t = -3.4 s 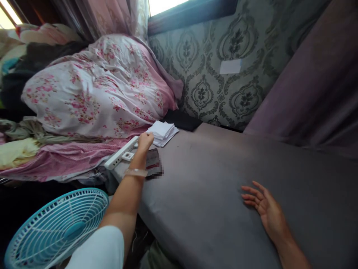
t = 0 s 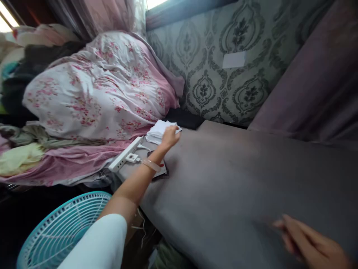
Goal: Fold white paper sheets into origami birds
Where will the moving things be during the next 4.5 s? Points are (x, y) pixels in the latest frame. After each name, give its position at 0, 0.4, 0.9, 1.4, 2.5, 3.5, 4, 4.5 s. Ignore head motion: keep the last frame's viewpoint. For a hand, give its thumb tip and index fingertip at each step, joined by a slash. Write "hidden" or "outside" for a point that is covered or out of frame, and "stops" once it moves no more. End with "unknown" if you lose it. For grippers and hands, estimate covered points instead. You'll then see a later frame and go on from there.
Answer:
white paper sheet: (161, 128) (161, 128) (175, 123) (181, 109) (273, 188) (266, 185) (262, 179) (259, 181)
left hand: (181, 134)/(181, 131) (172, 134)/(166, 129) (171, 134)/(167, 133) (168, 116)/(166, 113) (244, 175)/(241, 178) (219, 175)/(230, 172) (231, 171)/(227, 172) (227, 173)/(223, 171)
right hand: (266, 209)/(261, 222) (237, 190)/(234, 200) (238, 190)/(234, 200) (238, 191)/(234, 200) (265, 185)/(259, 185) (264, 197)/(256, 186) (263, 185)/(268, 177) (268, 193)/(270, 181)

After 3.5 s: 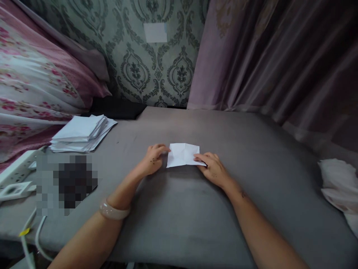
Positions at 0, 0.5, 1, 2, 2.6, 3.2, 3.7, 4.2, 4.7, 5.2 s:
white paper sheet: (184, 155) (184, 149) (182, 153) (182, 152) (178, 143) (186, 159) (189, 155) (186, 155) (185, 157) (185, 154)
left hand: (160, 159)/(170, 152) (172, 152)/(170, 154) (169, 155)/(166, 154) (181, 165)/(181, 161) (176, 146)/(178, 147) (173, 157)/(180, 155) (181, 158)/(180, 162) (182, 159)/(178, 158) (183, 159)/(181, 154) (186, 152)/(184, 154)
right hand: (199, 163)/(193, 156) (198, 153)/(201, 144) (202, 158)/(202, 147) (198, 162)/(190, 158) (206, 153)/(202, 141) (196, 164)/(187, 163) (193, 158)/(195, 164) (193, 158)/(197, 153) (193, 156)/(194, 145) (190, 153)/(192, 145)

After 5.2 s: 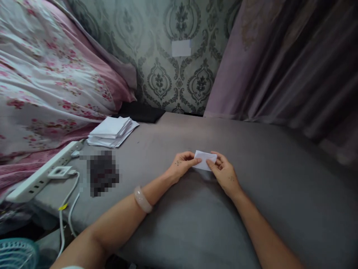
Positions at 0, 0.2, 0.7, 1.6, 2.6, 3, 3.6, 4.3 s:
left hand: (203, 160)/(200, 161) (201, 157)/(200, 159) (196, 152)/(196, 159) (195, 161)/(193, 157) (195, 169)/(199, 170) (195, 166)/(195, 168) (194, 165)/(192, 166) (196, 168)/(203, 167)
right hand: (207, 161)/(209, 153) (205, 162)/(202, 162) (205, 162)/(203, 171) (204, 167)/(216, 152) (213, 176)/(209, 167) (210, 169)/(210, 171) (210, 167)/(213, 168) (206, 165)/(202, 163)

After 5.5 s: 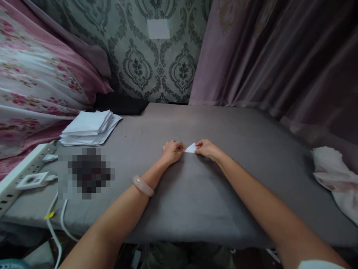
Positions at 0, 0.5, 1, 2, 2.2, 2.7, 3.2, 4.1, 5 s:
white paper sheet: (191, 149) (194, 148) (196, 149) (196, 153) (195, 153) (198, 151) (198, 152) (199, 150) (197, 148)
left hand: (182, 149)/(184, 150) (183, 150)/(185, 149) (187, 154)/(191, 154) (186, 153)/(189, 150) (187, 153)/(189, 151) (188, 149)/(192, 149) (186, 141)/(190, 145) (194, 150)/(194, 143) (190, 143)/(192, 143)
right hand: (196, 153)/(195, 148) (205, 153)/(203, 149) (208, 155)/(199, 150) (203, 158)/(201, 142) (203, 156)/(199, 146) (205, 147)/(205, 143) (208, 145)/(204, 151) (206, 147)/(205, 154) (206, 144)/(206, 150)

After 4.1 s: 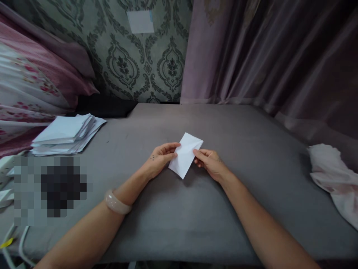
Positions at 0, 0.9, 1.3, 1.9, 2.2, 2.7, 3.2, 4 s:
white paper sheet: (186, 155) (184, 152) (184, 147) (178, 147) (177, 148) (180, 145) stops
left hand: (180, 155)/(181, 146) (175, 147)/(178, 146) (173, 145)/(173, 145) (170, 148)/(168, 149) (172, 149)/(163, 137) (177, 159)/(182, 158) (182, 158)/(181, 159) (179, 155)/(173, 143)
right hand: (193, 150)/(192, 158) (192, 148)/(194, 153) (198, 146)/(198, 144) (198, 155)/(189, 154) (196, 160)/(188, 156) (196, 159)/(190, 155) (194, 160)/(193, 161) (194, 158)/(189, 159)

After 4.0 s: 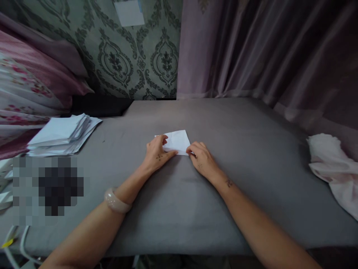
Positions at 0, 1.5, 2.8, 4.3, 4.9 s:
left hand: (176, 151)/(169, 139) (179, 154)/(184, 155) (167, 156)/(175, 155) (175, 155)/(174, 156) (175, 151)/(172, 150)
right hand: (191, 153)/(186, 154) (191, 150)/(193, 154) (191, 153)/(190, 148) (188, 153)/(187, 154) (191, 150)/(191, 149)

